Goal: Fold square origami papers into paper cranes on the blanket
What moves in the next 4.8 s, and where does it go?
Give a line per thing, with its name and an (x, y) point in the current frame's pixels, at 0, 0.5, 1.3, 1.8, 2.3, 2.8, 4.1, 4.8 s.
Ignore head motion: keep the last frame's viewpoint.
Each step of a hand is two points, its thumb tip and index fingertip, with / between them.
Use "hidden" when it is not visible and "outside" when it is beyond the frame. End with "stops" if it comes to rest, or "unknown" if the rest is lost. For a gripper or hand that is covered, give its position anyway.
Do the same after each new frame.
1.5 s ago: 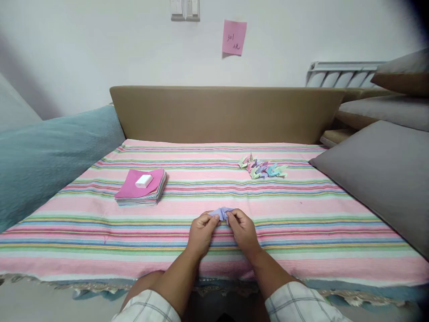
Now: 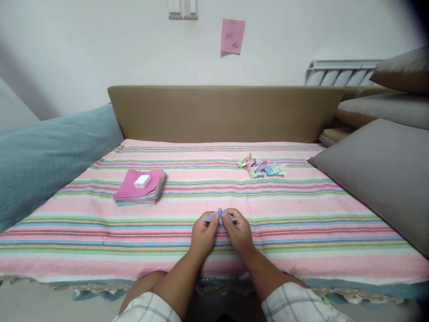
left hand: (220, 215)/(221, 218) (218, 214)/(223, 216) (219, 214)/(223, 215) (211, 210)/(220, 211) (211, 205)/(224, 212) (209, 206)/(222, 215) (206, 207)/(213, 211) (206, 208)/(211, 212)
right hand: (223, 215)/(221, 216) (222, 215)/(219, 221) (222, 213)/(220, 223) (224, 210)/(221, 219) (225, 208)/(223, 220) (226, 209)/(223, 223) (232, 206)/(230, 216) unknown

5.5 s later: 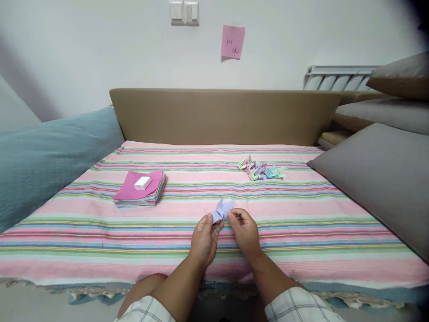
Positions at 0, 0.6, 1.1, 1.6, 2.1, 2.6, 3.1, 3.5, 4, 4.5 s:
lavender paper crane: (222, 211) (221, 211) (222, 210) (225, 208) (229, 205) (258, 183) stops
right hand: (229, 214)/(229, 213) (229, 212)/(229, 212) (231, 210)/(230, 211) (234, 208)/(233, 210) (238, 204)/(237, 205) (263, 186)/(262, 188) (262, 186)/(261, 188) (262, 185)/(262, 186) (262, 184)/(262, 189) (263, 197)/(260, 200)

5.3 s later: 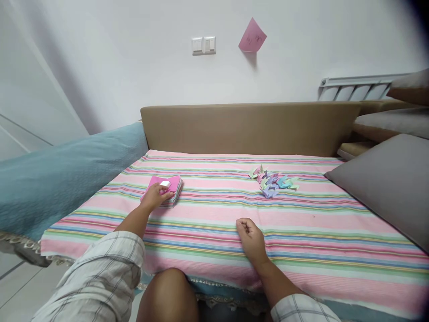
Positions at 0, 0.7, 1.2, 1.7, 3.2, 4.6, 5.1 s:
bright pink origami sheet: (164, 186) (165, 186) (164, 186) (162, 187) hidden (237, 230) (233, 224)
right hand: (238, 222)/(237, 225) (237, 224)/(235, 227) (237, 223)/(235, 226) (237, 222)/(235, 226) (236, 224)/(235, 227) (259, 237)/(250, 230) (253, 229)/(253, 234)

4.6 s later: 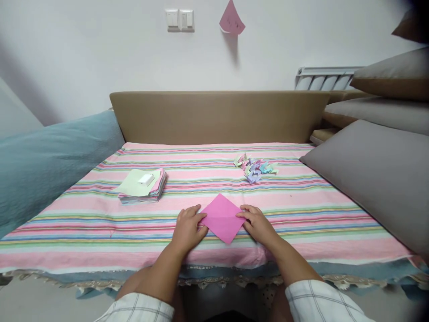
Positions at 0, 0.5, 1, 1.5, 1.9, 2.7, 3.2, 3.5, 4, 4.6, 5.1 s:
left hand: (204, 227)/(208, 215) (203, 219)/(199, 222) (201, 217)/(197, 224) (196, 219)/(198, 211) (195, 220)/(202, 221) (195, 220)/(203, 221) (219, 234)/(222, 228) (227, 242)/(228, 230) (226, 242)/(227, 229) (226, 242)/(227, 230) (220, 245)/(221, 228)
right hand: (244, 221)/(235, 215) (238, 214)/(238, 219) (238, 212)/(242, 219) (240, 213)/(239, 210) (243, 213)/(239, 211) (242, 213)/(238, 213) (242, 213)/(238, 212) (241, 216)/(235, 213) (235, 225)/(231, 220) (244, 225)/(240, 219) (236, 229)/(231, 223)

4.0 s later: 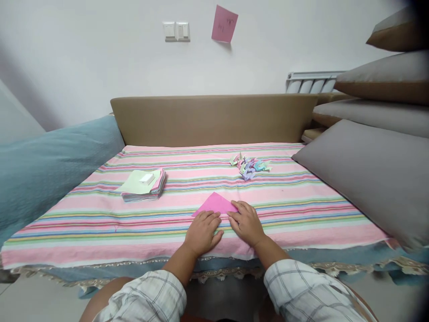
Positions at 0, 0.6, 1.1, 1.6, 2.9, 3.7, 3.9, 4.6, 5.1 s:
bright pink origami sheet: (215, 205) (215, 204) (215, 206) (215, 207) (216, 206) (217, 209) (216, 209) (216, 214) (215, 222)
left hand: (222, 232)/(223, 221) (222, 233)/(224, 222) (217, 235)/(218, 221) (197, 232)/(198, 227) (196, 215)/(197, 210) (212, 228)/(215, 218) (207, 223)/(212, 220) (201, 226)/(208, 220) (196, 221)/(201, 223)
right hand: (231, 217)/(227, 214) (238, 217)/(235, 211) (232, 221)/(227, 216) (232, 220)/(229, 216) (236, 213)/(234, 206) (239, 216)/(233, 214) (238, 219)/(232, 216) (237, 229)/(234, 230) (234, 233)/(224, 214)

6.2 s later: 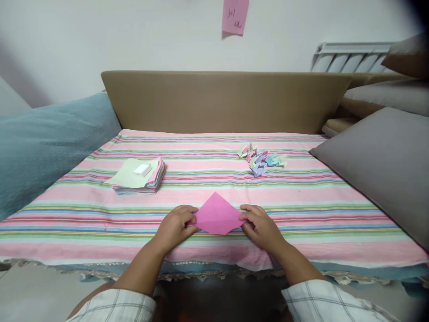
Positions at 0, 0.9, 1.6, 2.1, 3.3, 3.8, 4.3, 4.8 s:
bright pink origami sheet: (218, 216) (217, 210) stops
left hand: (200, 226)/(195, 226) (199, 216)/(200, 211) (223, 241)/(223, 219) (223, 240)/(223, 219) (223, 238)/(224, 219) (222, 237)/(229, 219) (223, 238)/(233, 218) (221, 238)/(226, 221)
right hand: (245, 223)/(239, 220) (241, 213)/(246, 221) (241, 213)/(245, 217) (225, 237)/(223, 217) (249, 220)/(240, 213) (239, 226)/(233, 223) stops

